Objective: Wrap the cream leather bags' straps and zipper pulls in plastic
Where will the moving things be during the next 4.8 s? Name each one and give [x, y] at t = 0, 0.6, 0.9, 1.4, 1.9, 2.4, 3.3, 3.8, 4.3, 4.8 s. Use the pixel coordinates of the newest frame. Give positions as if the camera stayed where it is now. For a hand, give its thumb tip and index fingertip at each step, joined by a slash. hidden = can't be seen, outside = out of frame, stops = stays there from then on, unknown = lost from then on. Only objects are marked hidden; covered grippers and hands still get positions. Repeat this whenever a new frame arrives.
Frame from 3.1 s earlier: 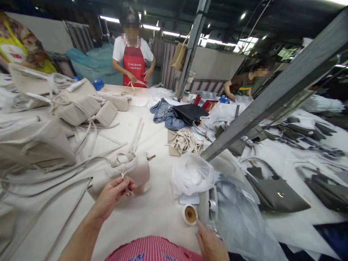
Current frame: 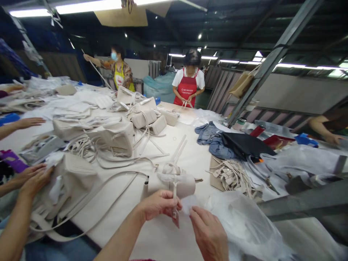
small translucent plastic sheet: [189, 205] [177, 219] [175, 217] [170, 222] [161, 220] [163, 217] [163, 214] [162, 214] [160, 209] [159, 207]
left hand: [179, 203]/[181, 206] [175, 203]/[175, 207] [170, 203]/[169, 204] [171, 206]/[169, 207] [164, 209]/[163, 215] [170, 218]/[170, 216] [168, 214]/[168, 212] [169, 213]/[169, 210] [170, 207]/[169, 210] [169, 207]/[165, 208]
right hand: [193, 218]/[188, 212] [189, 210]/[185, 209] [189, 211]/[189, 204] [177, 213]/[173, 207] [171, 214]/[172, 204] [174, 212]/[172, 206] [175, 210]/[173, 203] [168, 200]/[169, 200] [170, 194]/[170, 195] [167, 194]/[168, 190]

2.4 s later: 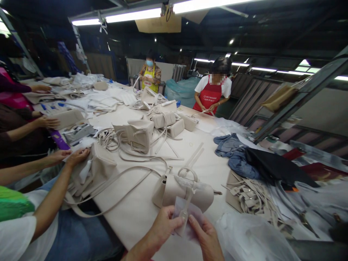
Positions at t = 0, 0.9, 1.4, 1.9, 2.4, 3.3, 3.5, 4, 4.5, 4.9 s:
small translucent plastic sheet: [187, 217] [187, 216] [185, 216] [184, 211] [184, 210] [189, 216] [195, 213] [206, 218] [197, 216] [191, 215]
left hand: [186, 221]/[185, 219] [184, 217]/[184, 215] [185, 216]/[184, 213] [188, 210]/[184, 213] [186, 210]/[181, 210] [190, 209]/[185, 213] [194, 209]/[193, 210] [201, 209]/[199, 208] [197, 200]/[200, 206] [194, 209]/[189, 208]
right hand: [191, 217]/[187, 210] [193, 215]/[189, 208] [186, 203]/[185, 203] [188, 197]/[187, 198] [186, 197]/[186, 193] [187, 200]/[187, 190] [201, 203]/[200, 190] [207, 228]/[206, 219] [202, 236]/[198, 225] [201, 236]/[195, 227]

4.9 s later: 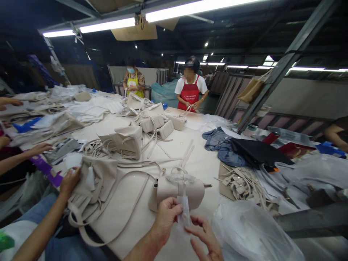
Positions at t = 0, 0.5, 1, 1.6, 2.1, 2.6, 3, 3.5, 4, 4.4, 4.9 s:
small translucent plastic sheet: [184, 214] [180, 218] [179, 218] [180, 215] [180, 211] [182, 213] [183, 210] [182, 210] [181, 208] [178, 209] [176, 212]
strip of clear tape: hidden hidden hidden hidden hidden hidden hidden outside outside outside [182, 205]
left hand: [185, 207]/[182, 208] [179, 206]/[175, 206] [176, 206]/[179, 207] [182, 210]/[181, 211] [180, 208]/[180, 209] [188, 209]/[185, 211] [187, 205]/[183, 205] [187, 202]/[183, 201] [187, 201]/[183, 201] [184, 202]/[182, 205] [182, 200]/[179, 208]
right hand: [194, 233]/[189, 225] [182, 204]/[182, 209] [182, 207]/[179, 200] [182, 206]/[184, 210] [182, 207]/[179, 209] [188, 213]/[186, 200] outside outside outside outside [185, 208]/[188, 212]

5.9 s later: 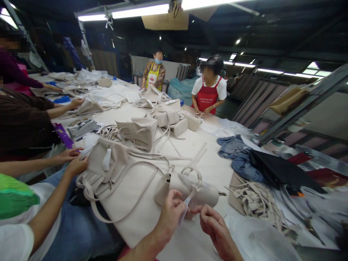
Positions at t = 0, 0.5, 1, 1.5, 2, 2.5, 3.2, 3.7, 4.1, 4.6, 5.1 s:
small translucent plastic sheet: [184, 210] [187, 206] [184, 215] [184, 223] [183, 223] [185, 216] [184, 211] [180, 222] [179, 227] [180, 226] [182, 228]
strip of clear tape: [197, 211] [194, 211] [189, 208] [186, 208] [187, 208] [189, 212] [191, 213] [186, 216] hidden hidden hidden
left hand: [188, 204]/[182, 198] [188, 205]/[185, 193] [190, 207]/[188, 206] [187, 213]/[183, 214] [187, 213]/[185, 210] [187, 209]/[186, 209] [183, 208]/[185, 210] [183, 213]/[183, 208] [181, 221]/[173, 210] [181, 218]/[174, 214] [184, 221]/[176, 215]
right hand: [202, 217]/[204, 222] [197, 213]/[196, 217] [189, 206]/[190, 212] [177, 199]/[178, 206] [186, 198]/[183, 208] [199, 203]/[192, 211] [198, 204]/[196, 216] [189, 216]/[190, 221] [176, 214]/[176, 212] [175, 209]/[177, 212] [188, 213]/[182, 214]

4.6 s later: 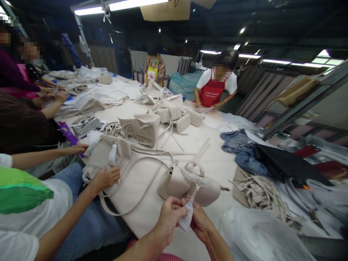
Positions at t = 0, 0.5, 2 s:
left hand: [187, 210]/[180, 206] [190, 212]/[182, 207] [188, 210]/[194, 205]
right hand: [181, 201]/[183, 205] [194, 205]/[188, 206] [190, 205]/[188, 208]

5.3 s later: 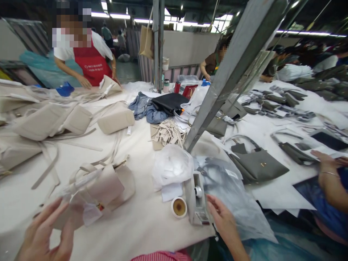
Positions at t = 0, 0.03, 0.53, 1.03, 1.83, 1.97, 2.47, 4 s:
right hand: [208, 202]/[206, 197] [207, 201]/[205, 193] [205, 187]/[203, 184] [203, 185]/[200, 181] [208, 186]/[203, 183] [207, 189]/[204, 187] [210, 190]/[202, 188] unknown

